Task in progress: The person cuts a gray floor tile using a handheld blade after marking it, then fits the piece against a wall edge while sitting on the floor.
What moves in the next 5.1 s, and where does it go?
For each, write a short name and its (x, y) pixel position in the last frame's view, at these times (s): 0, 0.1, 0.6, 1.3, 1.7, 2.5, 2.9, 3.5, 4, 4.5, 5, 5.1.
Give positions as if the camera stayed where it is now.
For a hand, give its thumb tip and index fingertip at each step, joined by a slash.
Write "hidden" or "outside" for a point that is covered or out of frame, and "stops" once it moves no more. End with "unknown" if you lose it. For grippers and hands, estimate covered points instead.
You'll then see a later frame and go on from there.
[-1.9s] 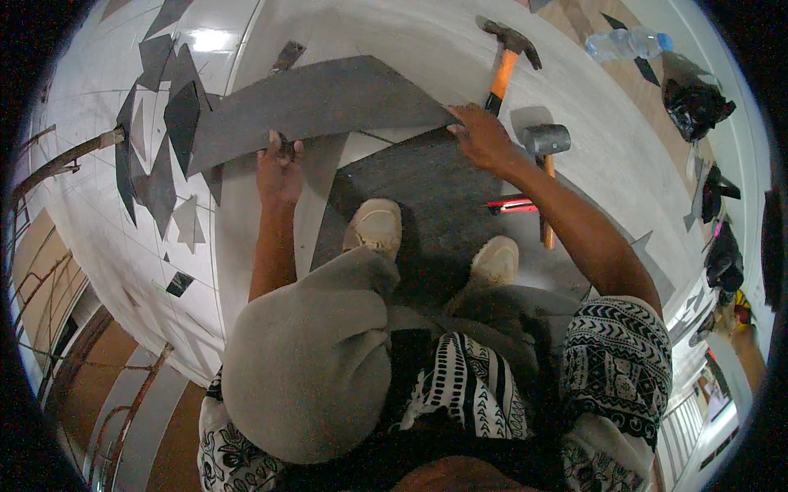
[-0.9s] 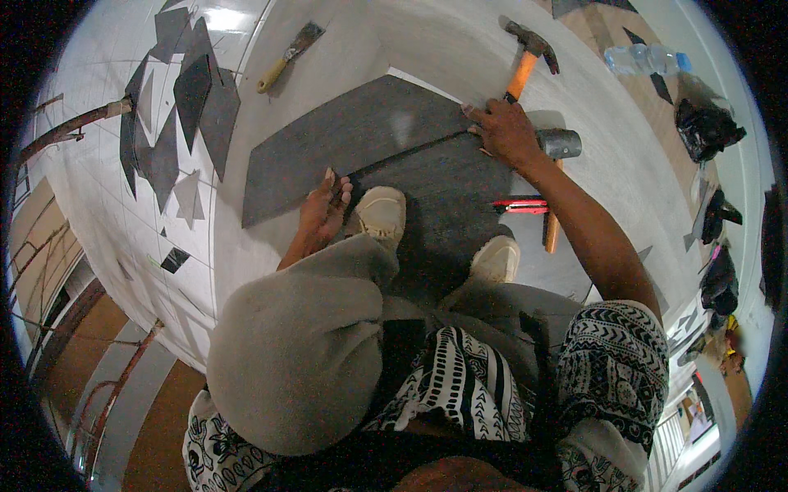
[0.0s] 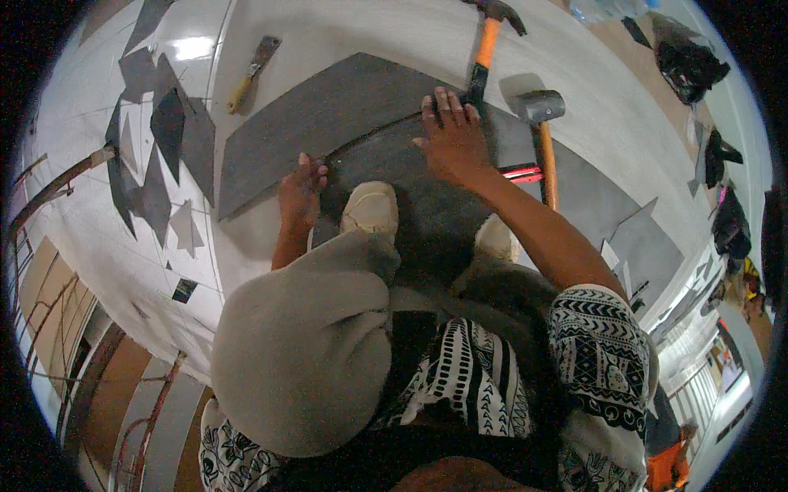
large gray angled floor tile: (330, 113) (325, 114) (325, 113) (329, 115) (332, 126) (336, 127) (332, 114) (347, 98) stops
left hand: (308, 161)/(313, 163) (311, 161)/(317, 166) (313, 154)/(267, 123) (330, 160)/(282, 101) (336, 171)/(286, 113) (342, 179)/(287, 126) (337, 159)/(281, 107) (338, 130)/(306, 72) (352, 138)/(314, 77) (349, 134)/(320, 74) (348, 128)/(318, 71) (354, 126)/(326, 67)
right hand: (418, 136)/(428, 98) (423, 132)/(428, 96) (427, 107)/(424, 86) (436, 104)/(437, 73) (443, 115)/(438, 84) (440, 108)/(438, 80) (437, 87)/(441, 59) (453, 71)/(462, 54) (457, 72)/(467, 53) (458, 81)/(471, 60) stops

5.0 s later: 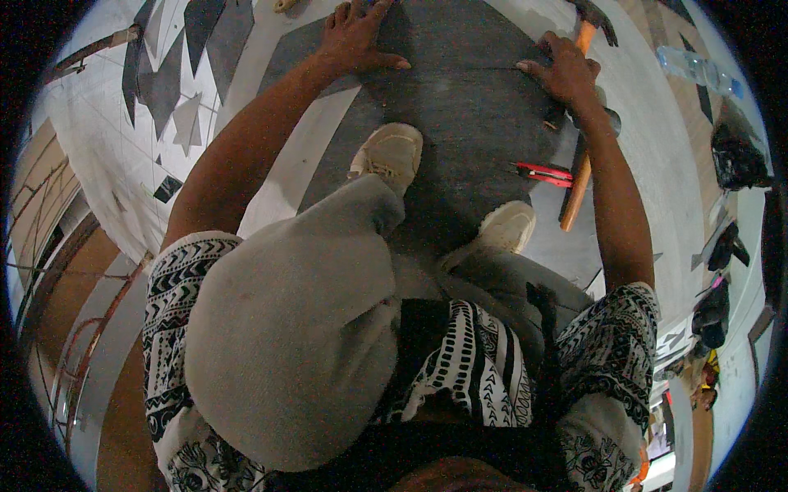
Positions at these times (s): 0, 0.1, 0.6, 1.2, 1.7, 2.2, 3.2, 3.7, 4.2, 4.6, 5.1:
large gray angled floor tile: (406, 31) (413, 28) (419, 32) (431, 29) (430, 28) (420, 28) (415, 28) (422, 34) (392, 39) stops
rubber mallet with orange handle: (587, 157) (587, 157) (587, 157) (600, 141) (605, 149) (629, 178) stops
red utility knife: (544, 173) (544, 173) (544, 173) (544, 173) (544, 173) (534, 167) (587, 68) (609, 76) (551, 50) stops
claw hammer with orange and black handle: (582, 41) (582, 41) (582, 41) (582, 41) (582, 41) (582, 41) (583, 38) (606, 52) stops
left hand: (398, 61)/outside (404, 61)/outside (399, 64)/(421, 0) (436, 68)/outside (449, 71)/outside (416, 77)/(420, 3) (425, 66)/outside (433, 71)/outside (426, 72)/outside stops
right hand: (525, 65)/(546, 47) (524, 63)/(546, 42) (518, 65)/(539, 40) (603, 131)/(608, 115) (585, 177)/(594, 174) (534, 181)/(550, 163) (559, 72)/(585, 80) (588, 82)/(599, 67) (543, 77)/(550, 62) (550, 85)/(551, 71) (556, 84)/(553, 68)

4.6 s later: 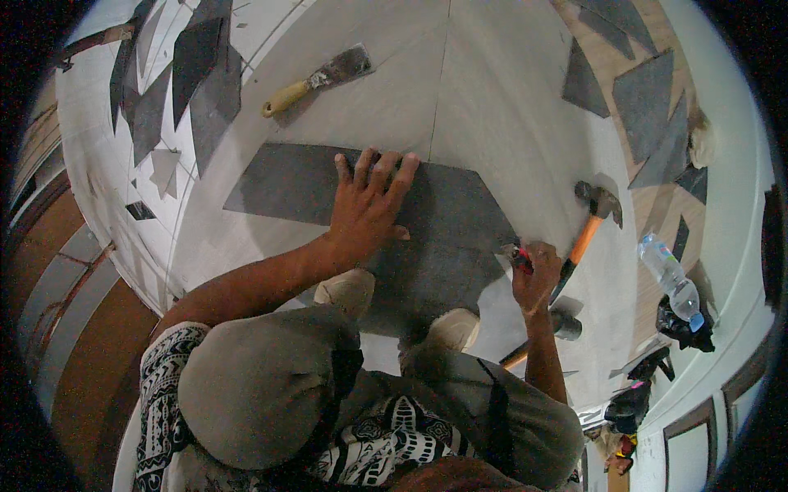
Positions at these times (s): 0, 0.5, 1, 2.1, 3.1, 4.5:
large gray angled floor tile: (376, 191) (375, 196) (385, 196) (425, 181) (375, 191) (401, 219)
red utility knife: (523, 258) (523, 260) (519, 258) (511, 293) (543, 278) (508, 277)
left hand: (404, 226)/(414, 157) (406, 233)/(414, 170) (403, 223)/(414, 151) (400, 220)/(412, 140) (387, 169)/(344, 138) (430, 192)/(394, 160)
right hand: (516, 256)/(523, 246) (522, 258)/(526, 246) (512, 255)/(523, 242) (503, 292)/(516, 280) (528, 273)/(537, 265) (497, 280)/(514, 262)

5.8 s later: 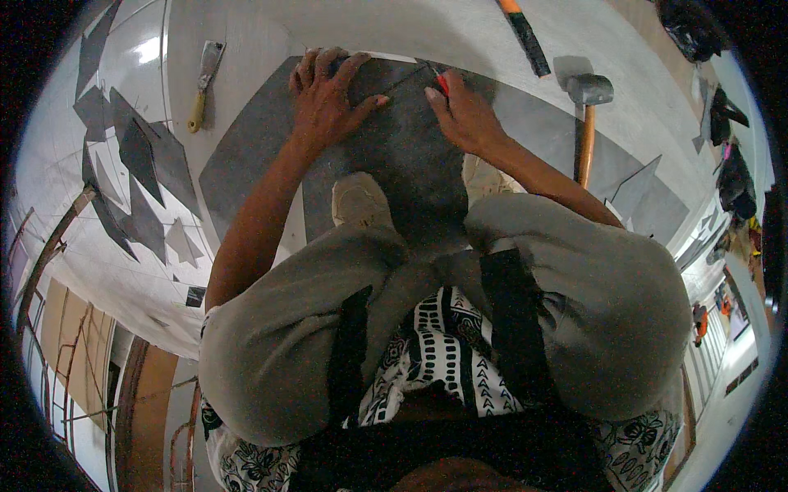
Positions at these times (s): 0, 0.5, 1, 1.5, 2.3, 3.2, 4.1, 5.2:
red utility knife: (441, 84) (434, 86) (436, 87) (437, 70) (434, 78) (446, 68) (445, 69) (431, 87)
left hand: (384, 102)/(368, 58) (393, 91)/(368, 47) (396, 91)/(371, 43) (380, 99)/(334, 46) (347, 131)/(277, 72) (349, 127)/(277, 70) (353, 127)/(282, 71) (396, 71)/(298, 59)
right hand: (429, 94)/(444, 83) (422, 98)/(436, 82) (422, 95)/(437, 82) (423, 79)/(439, 61) (426, 85)/(438, 73) (426, 75)/(444, 62) (428, 75)/(447, 66) (421, 101)/(438, 91)

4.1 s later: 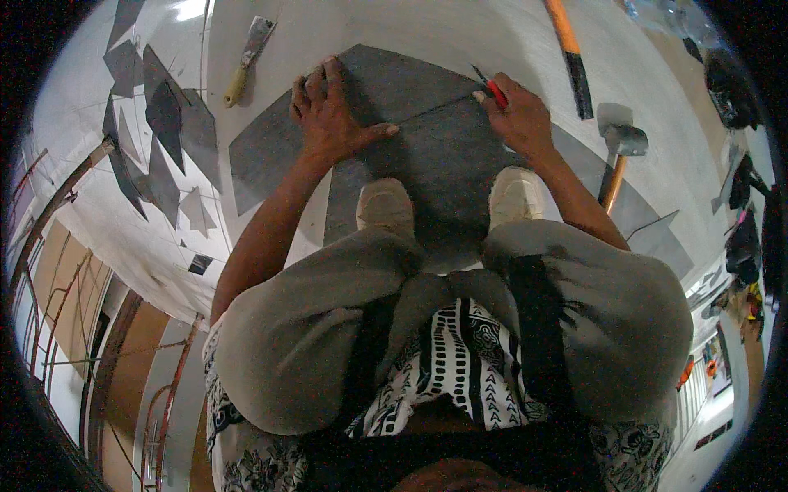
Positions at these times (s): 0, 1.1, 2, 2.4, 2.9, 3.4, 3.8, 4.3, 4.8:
large gray angled floor tile: (347, 98) (346, 101) hidden hidden (345, 110) (343, 109) (338, 104) (345, 102) (347, 131)
red utility knife: (495, 92) (479, 107) (482, 100) (480, 96) (480, 100) (482, 108) (505, 108) (496, 84) (504, 132)
left hand: (394, 129)/(333, 59) (447, 84)/(351, 50) unknown
right hand: (478, 95)/(498, 89) (467, 118)/(484, 112) (470, 113)/(489, 103) (471, 111)/(488, 99) (472, 115)/(487, 105) (476, 122)/(490, 108) (491, 116)/(500, 97) (479, 96)/(491, 82) (479, 124)/(470, 117)

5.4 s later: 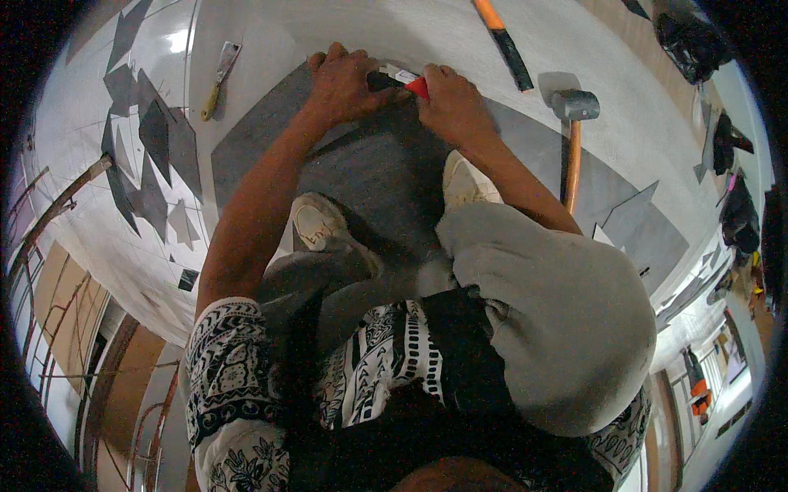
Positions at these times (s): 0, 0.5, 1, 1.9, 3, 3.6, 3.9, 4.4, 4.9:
large gray angled floor tile: (302, 108) (306, 101) (291, 106) (297, 103) (305, 102) (302, 114) (289, 122) (301, 110) (318, 100)
red utility knife: (414, 85) (410, 98) (395, 81) (394, 119) (420, 67) (431, 65) (413, 65) (422, 67) (444, 84)
left hand: (404, 102)/(377, 74) (320, 112)/(267, 82) (301, 90)/(263, 82) (305, 91)/(264, 81) (311, 85)/(268, 79) (311, 83)/(260, 79) (317, 83)/(264, 74) (320, 133)/(274, 77) (346, 124)/(313, 55)
right hand: (418, 93)/(429, 81) (420, 104)/(408, 76) (392, 91)/(394, 68) (413, 122)/(388, 88) (403, 82)/(417, 54) (412, 91)/(423, 52) (397, 77)/(411, 50) (407, 73)/(419, 48) (432, 83)/(445, 80)

